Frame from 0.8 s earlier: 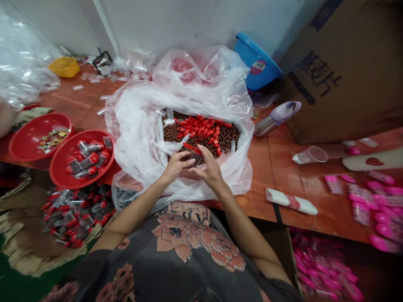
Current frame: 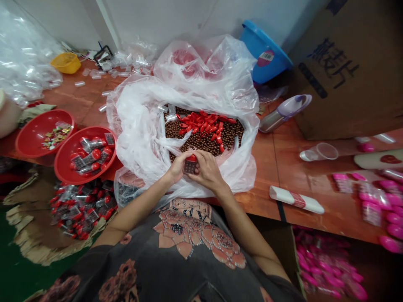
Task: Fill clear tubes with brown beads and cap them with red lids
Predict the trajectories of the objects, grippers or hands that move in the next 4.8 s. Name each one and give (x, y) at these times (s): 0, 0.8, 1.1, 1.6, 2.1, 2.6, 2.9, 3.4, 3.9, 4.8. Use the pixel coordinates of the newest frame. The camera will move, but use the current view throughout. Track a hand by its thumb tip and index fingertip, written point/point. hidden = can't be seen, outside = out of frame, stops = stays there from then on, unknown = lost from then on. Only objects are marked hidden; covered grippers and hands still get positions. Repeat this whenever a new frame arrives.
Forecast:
clear plastic tube: (172, 109) (172, 109) (172, 109) (176, 119) (201, 142) (206, 135) (208, 139) (209, 145) (213, 144) (205, 153)
red lid: hidden hidden hidden (186, 123) (224, 144) (214, 156) (220, 157) (224, 155) (230, 147) (214, 142)
left hand: (193, 149)/(200, 153) (92, 120)/(98, 125) (161, 111)/(165, 111) (180, 122)/(179, 117) (203, 142)/(200, 140) (210, 140)/(207, 133) (209, 142)/(206, 136) (209, 147)/(210, 144) (213, 146)/(213, 141) (206, 158)/(206, 151)
right hand: (189, 172)/(191, 152) (197, 161)/(198, 146) (189, 146)/(184, 141) (190, 123)/(187, 120) (224, 145)/(228, 142) (217, 162)/(213, 155) (220, 160)/(220, 154) (224, 159)/(224, 154) (230, 150)/(231, 142) (215, 146)/(216, 135)

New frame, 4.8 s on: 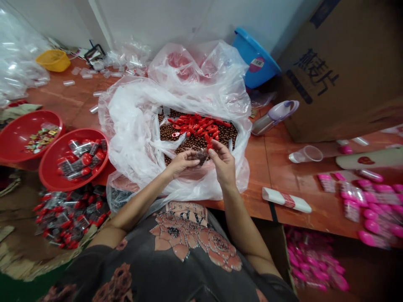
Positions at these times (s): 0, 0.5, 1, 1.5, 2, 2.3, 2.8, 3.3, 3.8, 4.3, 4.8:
clear plastic tube: (200, 157) (195, 159) (194, 161) (195, 162) (195, 162) (190, 169) (189, 172) (184, 172) hidden hidden hidden
red lid: (209, 145) (198, 153) (196, 154) (197, 157) (196, 154) (191, 160) (190, 163) (184, 165) hidden hidden hidden
left hand: (201, 162)/(201, 155) (199, 165)/(199, 158) (197, 166)/(199, 157) (196, 167)/(200, 159) (198, 167)/(199, 159) (180, 148)/(194, 159) (190, 155)/(196, 160) (183, 155)/(187, 158) (69, 122)/(71, 121) (162, 105)/(158, 107) (173, 118)/(173, 111)
right hand: (210, 149)/(210, 139) (201, 160)/(199, 150) (204, 160)/(201, 154) (204, 163)/(203, 157) (193, 170)/(199, 152) (188, 175)/(193, 157) (184, 178)/(193, 156) (180, 179)/(181, 159) (209, 163)/(209, 152) (210, 159)/(209, 155) (213, 158)/(212, 151)

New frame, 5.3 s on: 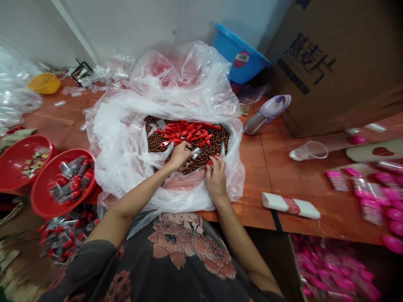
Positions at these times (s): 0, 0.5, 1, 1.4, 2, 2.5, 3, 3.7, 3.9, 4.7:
clear plastic tube: (195, 154) (202, 148) (201, 148) (187, 165) (173, 173) (173, 172) (172, 175) (174, 177) (173, 177) (172, 189)
red lid: (211, 162) (208, 166) (207, 169) (204, 157) (182, 165) (189, 160) (189, 159) (177, 168) (175, 169) (174, 176)
left hand: (195, 152)/(191, 148) (202, 147)/(201, 143) (200, 151)/(202, 146) (185, 171)/(188, 164) (177, 180)/(182, 172) (176, 180)/(180, 172) (173, 179)/(177, 172) (175, 182)/(178, 176) (174, 182)/(176, 175) (169, 170)/(182, 175)
right hand: (209, 166)/(210, 156) (209, 164)/(212, 156) (206, 170)/(209, 163) (209, 162)/(210, 154) (188, 170)/(185, 159) (194, 166)/(190, 158) (193, 167)/(189, 156) (179, 177)/(178, 168) (175, 184)/(173, 169) (168, 196)/(172, 173)

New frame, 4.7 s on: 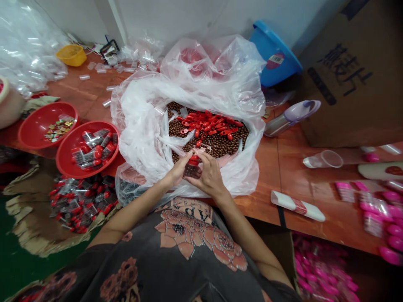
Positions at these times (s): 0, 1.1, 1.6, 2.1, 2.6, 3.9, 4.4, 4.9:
clear plastic tube: (184, 112) (184, 112) (184, 112) (193, 135) (199, 142) (208, 140) (200, 149) (194, 151)
red lid: hidden hidden hidden hidden (223, 141) (229, 148) (210, 139) (208, 139)
right hand: (187, 176)/(197, 154) (192, 160)/(192, 146) (201, 153)/(198, 151) (212, 144)/(205, 139) (220, 141)/(223, 134) (229, 154)/(230, 143) (213, 143)/(213, 132) (208, 144)/(210, 129)

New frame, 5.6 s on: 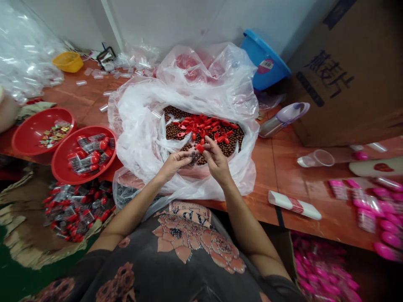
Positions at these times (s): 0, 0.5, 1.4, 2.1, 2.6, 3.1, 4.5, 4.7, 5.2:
clear plastic tube: (193, 154) (194, 157) (193, 158) (196, 158) (190, 167) (193, 167) (188, 165) (185, 169) hidden
red lid: (200, 148) (199, 148) (206, 147) (200, 152) (193, 158) (194, 158) (188, 156) (185, 160) hidden
left hand: (194, 159)/(196, 154) (192, 161)/(196, 156) (191, 161)/(193, 154) (193, 162)/(195, 154) (189, 151)/(195, 153) unknown
right hand: (205, 152)/(205, 136) (204, 153)/(203, 138) (208, 153)/(212, 136) (194, 163)/(197, 147) (189, 172)/(192, 154) (192, 169)/(194, 150) (182, 170)/(186, 154) (179, 172)/(182, 156) (185, 163)/(186, 147)

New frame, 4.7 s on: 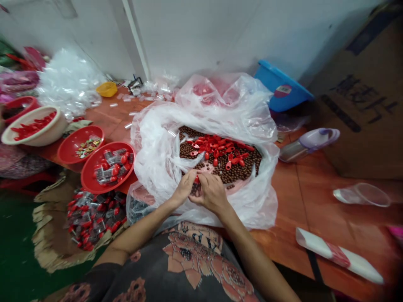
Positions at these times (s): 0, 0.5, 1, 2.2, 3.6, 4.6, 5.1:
clear plastic tube: hidden hidden hidden (226, 160) (198, 164) (208, 171) (208, 175)
red lid: hidden hidden hidden (244, 160) (213, 171) (221, 167) (212, 169)
left hand: (198, 170)/(204, 172) (108, 127)/(112, 134) (174, 132)/(175, 133) (230, 158)/(227, 158) (201, 168)/(201, 162) (207, 175)/(211, 169) (208, 178)/(212, 171)
right hand: (189, 191)/(194, 175) (197, 182)/(198, 166) (204, 183)/(199, 175) (246, 174)/(240, 162) (217, 173)/(212, 163) (226, 168)/(225, 164) (217, 173)/(214, 166)

